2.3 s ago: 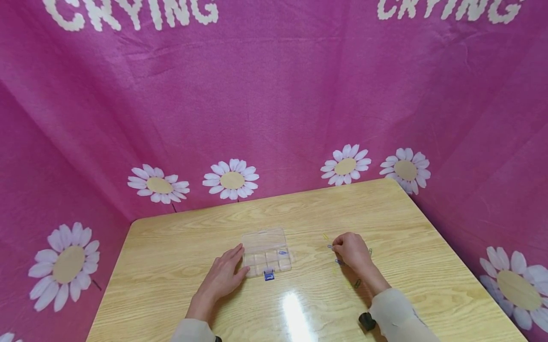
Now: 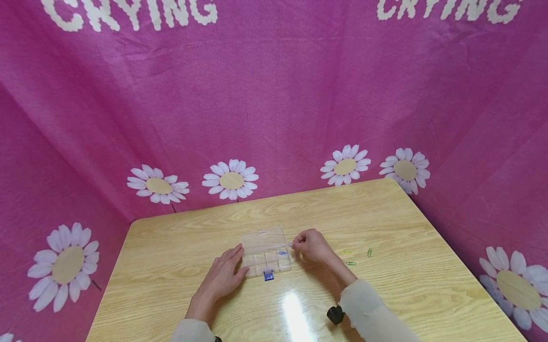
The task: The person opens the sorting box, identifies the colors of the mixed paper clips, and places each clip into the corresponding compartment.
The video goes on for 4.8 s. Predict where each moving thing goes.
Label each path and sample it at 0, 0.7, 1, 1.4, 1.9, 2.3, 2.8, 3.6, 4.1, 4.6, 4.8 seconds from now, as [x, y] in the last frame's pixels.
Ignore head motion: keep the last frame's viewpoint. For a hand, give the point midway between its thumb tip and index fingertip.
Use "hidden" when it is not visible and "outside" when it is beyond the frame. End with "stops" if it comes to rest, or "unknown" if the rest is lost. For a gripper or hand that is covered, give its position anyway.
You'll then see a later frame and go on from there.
right hand: [296, 245] [288, 247] [288, 248] [288, 247] [298, 241] [310, 237] [328, 238] [340, 251] [339, 258] stops

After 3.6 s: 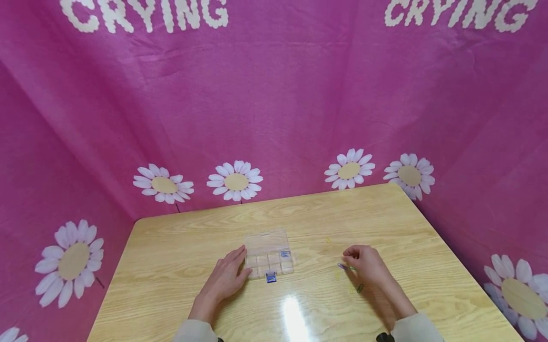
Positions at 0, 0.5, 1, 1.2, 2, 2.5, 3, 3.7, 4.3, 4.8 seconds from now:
blue paper clip: [342, 266] [342, 266] [340, 265] [340, 265] [340, 265] [339, 265] [330, 256] [304, 249] [287, 249] [285, 253]
right hand: [344, 255] [342, 261] [342, 263] [343, 263] [343, 262] [344, 263] [333, 255] [307, 247] [293, 247] [291, 247]

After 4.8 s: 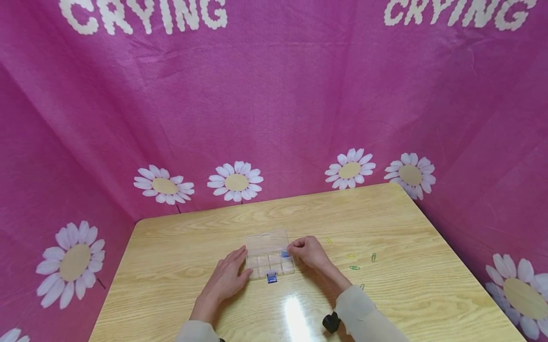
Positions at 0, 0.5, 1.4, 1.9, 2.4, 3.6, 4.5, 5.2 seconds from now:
right hand: [291, 247] [294, 243] [322, 230] [332, 233] [332, 237] [330, 238] [331, 241] [326, 240]

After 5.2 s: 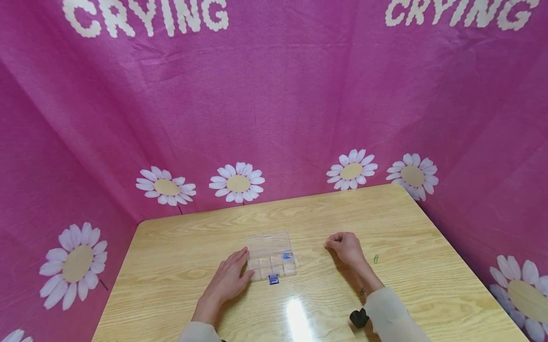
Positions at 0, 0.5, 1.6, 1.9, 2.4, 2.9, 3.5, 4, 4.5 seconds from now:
yellow paper clip: [324, 244] [313, 243] [288, 245] [283, 247] [277, 251] [276, 254] stops
right hand: [328, 241] [318, 240] [293, 245] [289, 247] [283, 249] [281, 248] [298, 241] [328, 239] [347, 242]

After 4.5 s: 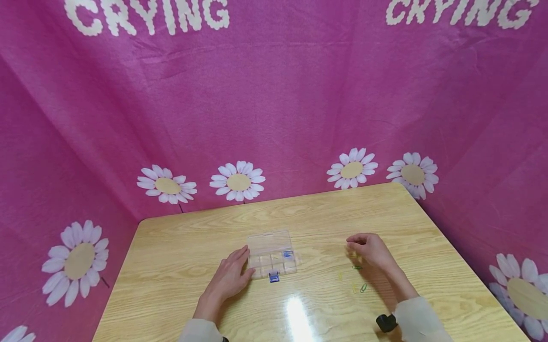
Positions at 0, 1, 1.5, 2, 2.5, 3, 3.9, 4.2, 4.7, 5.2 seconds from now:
yellow paper clip: [354, 255] [354, 255] [352, 254] [351, 254] [348, 254] [335, 247] [296, 249] [286, 249] [280, 251] [277, 254]
right hand: [347, 241] [354, 252] [354, 252] [355, 253] [352, 251] [337, 245] [301, 249] [292, 249] [285, 247] [282, 248]

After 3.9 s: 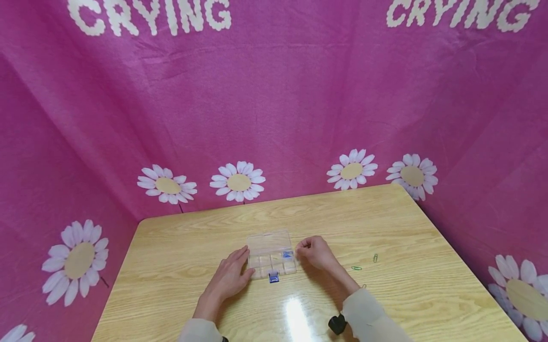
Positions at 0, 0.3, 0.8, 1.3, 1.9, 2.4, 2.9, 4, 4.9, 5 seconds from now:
yellow paper clip: [295, 249] [286, 250] [280, 251] [277, 255] [276, 257] [276, 257] [276, 257] hidden hidden hidden
right hand: [300, 249] [292, 249] [285, 248] [282, 248] [289, 242] [306, 239] [329, 242] [347, 263] [339, 272] [338, 272]

